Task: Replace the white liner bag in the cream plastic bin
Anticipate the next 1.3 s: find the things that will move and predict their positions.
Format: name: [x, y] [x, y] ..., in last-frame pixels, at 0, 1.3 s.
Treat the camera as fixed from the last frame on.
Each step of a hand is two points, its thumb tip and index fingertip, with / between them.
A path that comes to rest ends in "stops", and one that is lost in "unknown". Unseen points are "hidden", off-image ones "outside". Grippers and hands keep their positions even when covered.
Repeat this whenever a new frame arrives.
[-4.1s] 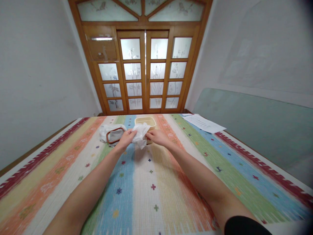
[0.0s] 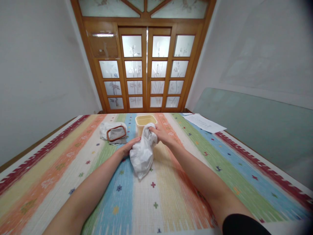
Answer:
white plastic liner bag: [143, 152] [148, 132]
left hand: [141, 140]/[145, 140] [139, 134]/[141, 125]
right hand: [148, 128]/[149, 131] [153, 118]/[150, 118]

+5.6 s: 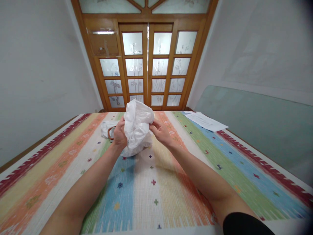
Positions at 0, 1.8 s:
white plastic liner bag: [137, 129] [153, 128]
left hand: [126, 119]/[132, 114] [145, 139]/[144, 122]

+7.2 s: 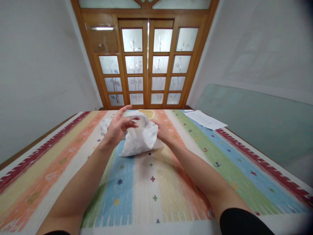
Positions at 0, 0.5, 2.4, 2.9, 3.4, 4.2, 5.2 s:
white plastic liner bag: [141, 138] [143, 139] [144, 139] [146, 141] [147, 146] [147, 146] [147, 149]
left hand: [131, 118]/[131, 107] [145, 126]/[146, 124] [141, 130]/[142, 133] [143, 124]/[143, 131] unknown
right hand: [147, 128]/[145, 127] [143, 132]/[142, 131] [143, 129]/[142, 125] [149, 120]/[149, 124] [151, 118]/[151, 121] [155, 115]/[155, 118] [146, 125]/[147, 134]

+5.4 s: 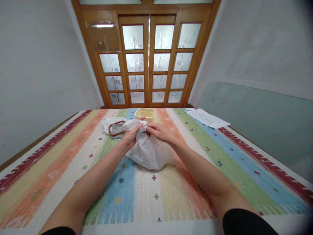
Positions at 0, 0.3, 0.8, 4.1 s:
white plastic liner bag: [149, 148] [148, 148] [148, 148] [140, 138]
left hand: [144, 123]/[144, 118] [144, 124]/[144, 118] [146, 130]/[146, 120] [138, 128]/[138, 126]
right hand: [145, 128]/[147, 135] [145, 128]/[146, 136] [146, 125]/[148, 122] [141, 134]/[141, 123]

